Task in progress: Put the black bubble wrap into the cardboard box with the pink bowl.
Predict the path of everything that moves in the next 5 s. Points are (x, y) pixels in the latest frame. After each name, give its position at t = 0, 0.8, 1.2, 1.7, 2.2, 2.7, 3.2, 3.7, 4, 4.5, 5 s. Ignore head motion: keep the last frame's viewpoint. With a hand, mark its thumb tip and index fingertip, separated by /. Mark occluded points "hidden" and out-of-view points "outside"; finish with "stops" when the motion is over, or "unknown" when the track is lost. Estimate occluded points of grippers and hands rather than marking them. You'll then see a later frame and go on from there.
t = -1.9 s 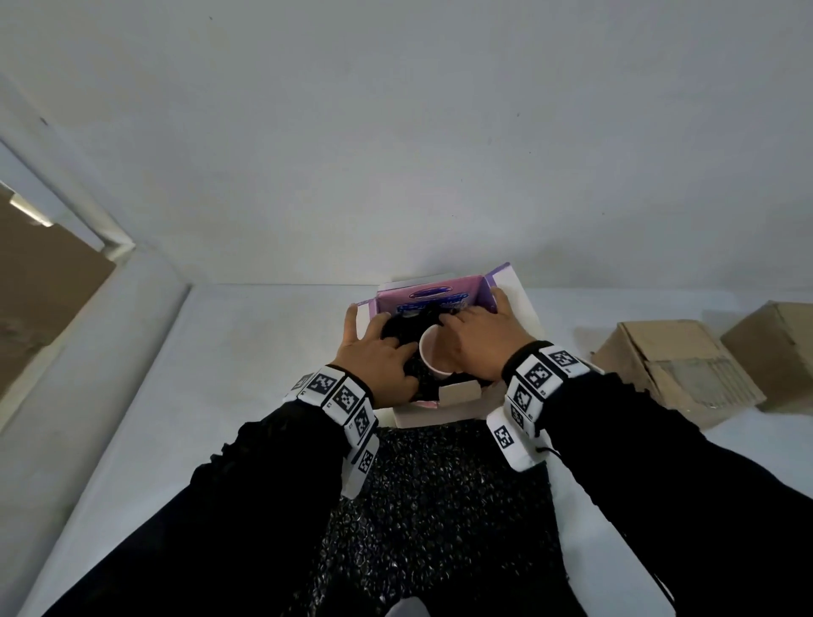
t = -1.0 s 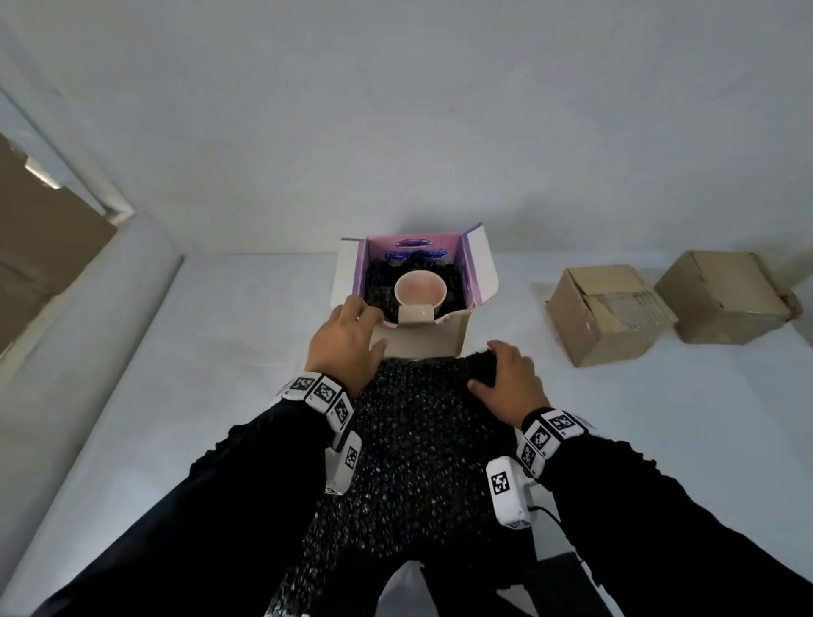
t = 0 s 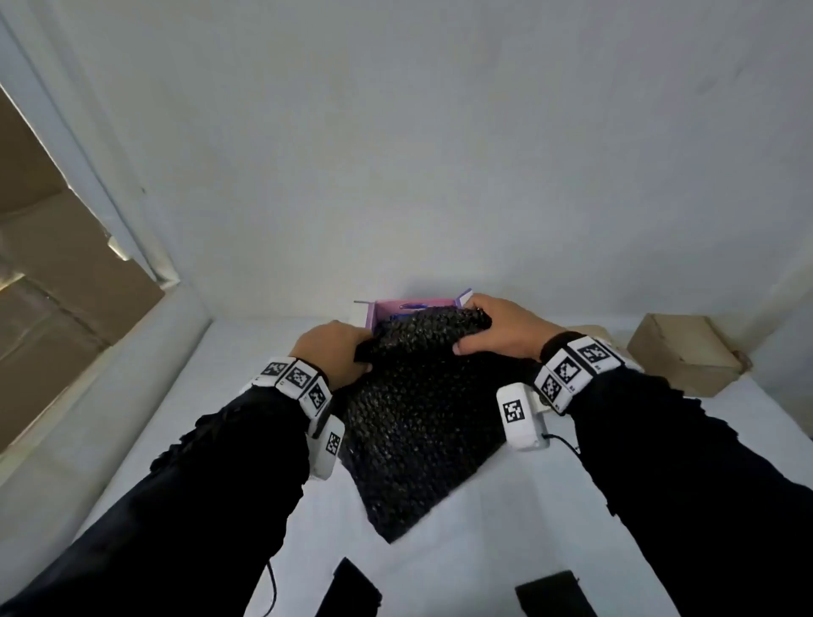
black bubble wrap sheet: (419, 407) (419, 243) (425, 315) (419, 317) (425, 318) (420, 317) (425, 319) (412, 338) stops
left hand: (371, 362)/(371, 344) (374, 262)/(371, 243) (380, 346)/(385, 344) (405, 371)/(383, 362) (397, 358)/(382, 374) (400, 324)/(390, 327) (396, 325)/(392, 324) (394, 323)/(378, 327) (389, 322)/(391, 320) (390, 333)/(387, 337) (382, 327)/(382, 333)
right hand: (455, 346)/(459, 326) (465, 261)/(468, 244) (447, 336)/(438, 325) (404, 377)/(435, 369) (426, 355)/(442, 370) (447, 300)/(458, 298) (467, 304)/(452, 288) (436, 336)/(433, 324) (445, 323)/(446, 329) (442, 330)/(446, 334) (440, 326)/(440, 322)

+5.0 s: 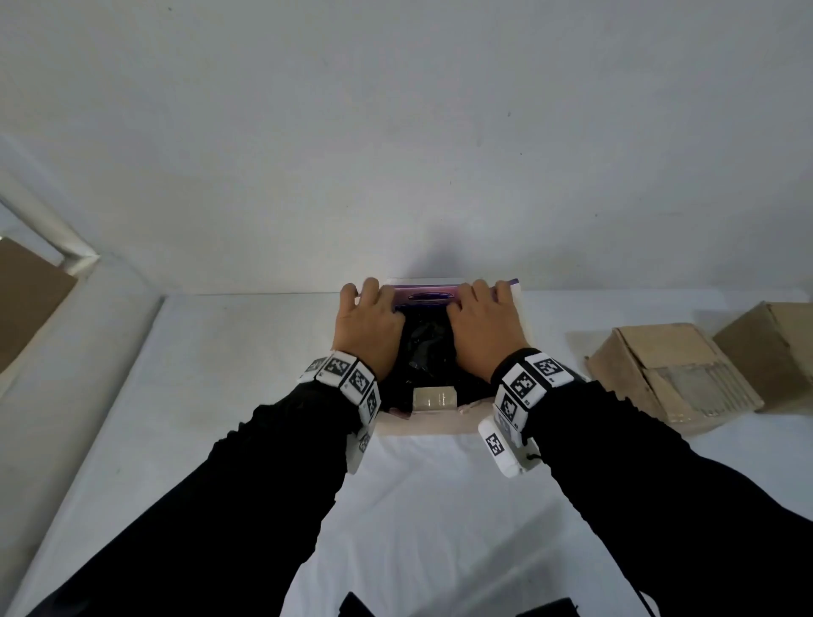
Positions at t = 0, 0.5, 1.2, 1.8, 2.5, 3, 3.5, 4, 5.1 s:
black bubble wrap sheet: (427, 349) (431, 349) (432, 355) (430, 364) (403, 364) (413, 373) (443, 373) stops
cardboard box with purple lining: (432, 377) (432, 377) (431, 361) (440, 368) (438, 366) (442, 376) (441, 378) (442, 383) (443, 390)
left hand: (384, 332)/(383, 336) (382, 357)/(381, 351) (397, 407)/(376, 410) (358, 431)/(375, 422) (366, 431)/(380, 415) (406, 427)/(387, 426) (400, 444)/(413, 429) (373, 458)/(394, 451) (389, 402)/(399, 377)
right hand: (467, 329)/(466, 319) (486, 355)/(487, 348) (482, 412)/(486, 403) (462, 396)/(446, 407) (412, 362)/(389, 345) (419, 376)/(400, 364) (465, 440)/(469, 430) (481, 447)/(487, 415) (495, 386)/(485, 363)

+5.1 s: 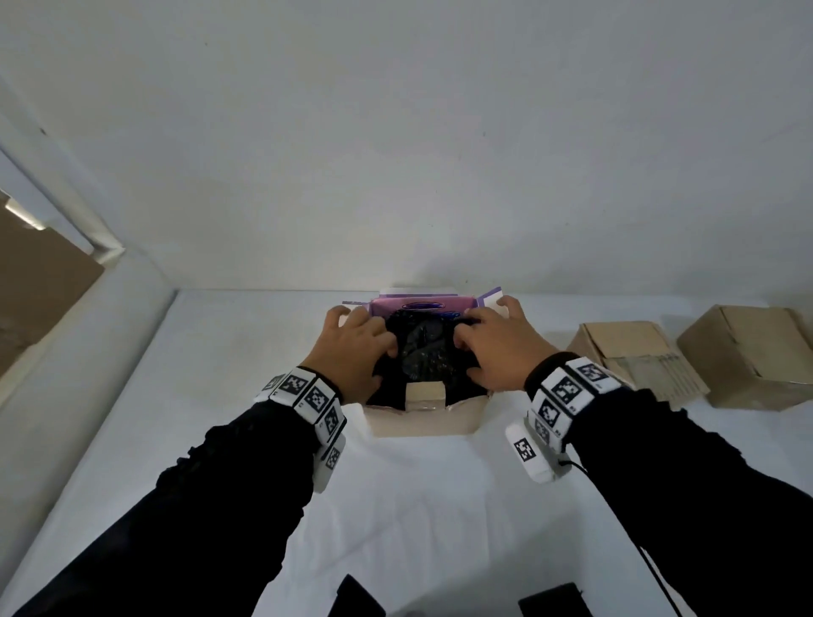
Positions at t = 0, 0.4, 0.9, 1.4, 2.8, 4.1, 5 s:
cardboard box with purple lining: (426, 374) (426, 374) (422, 369) (424, 372) (424, 365) (423, 393) (427, 390)
left hand: (376, 379)/(386, 359) (377, 348)/(386, 342) (378, 351)/(332, 315) (397, 376)/(398, 373) (411, 442)/(394, 403) (357, 399)/(364, 387) (403, 431)/(398, 403)
right hand: (470, 368)/(462, 349) (471, 361)/(458, 338) (478, 341)/(505, 307) (431, 396)/(436, 394) (462, 307)/(457, 316) (485, 409)/(481, 401) (446, 436)/(445, 436)

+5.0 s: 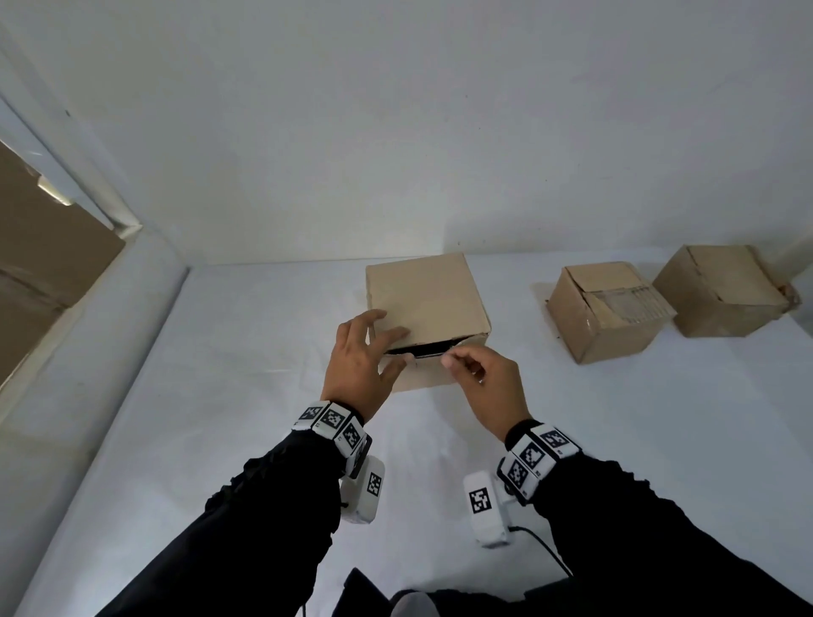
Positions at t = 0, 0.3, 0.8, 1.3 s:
right hand: (447, 358)/(446, 359) (447, 343)/(451, 354) (446, 340)/(452, 343) (440, 348)/(456, 326)

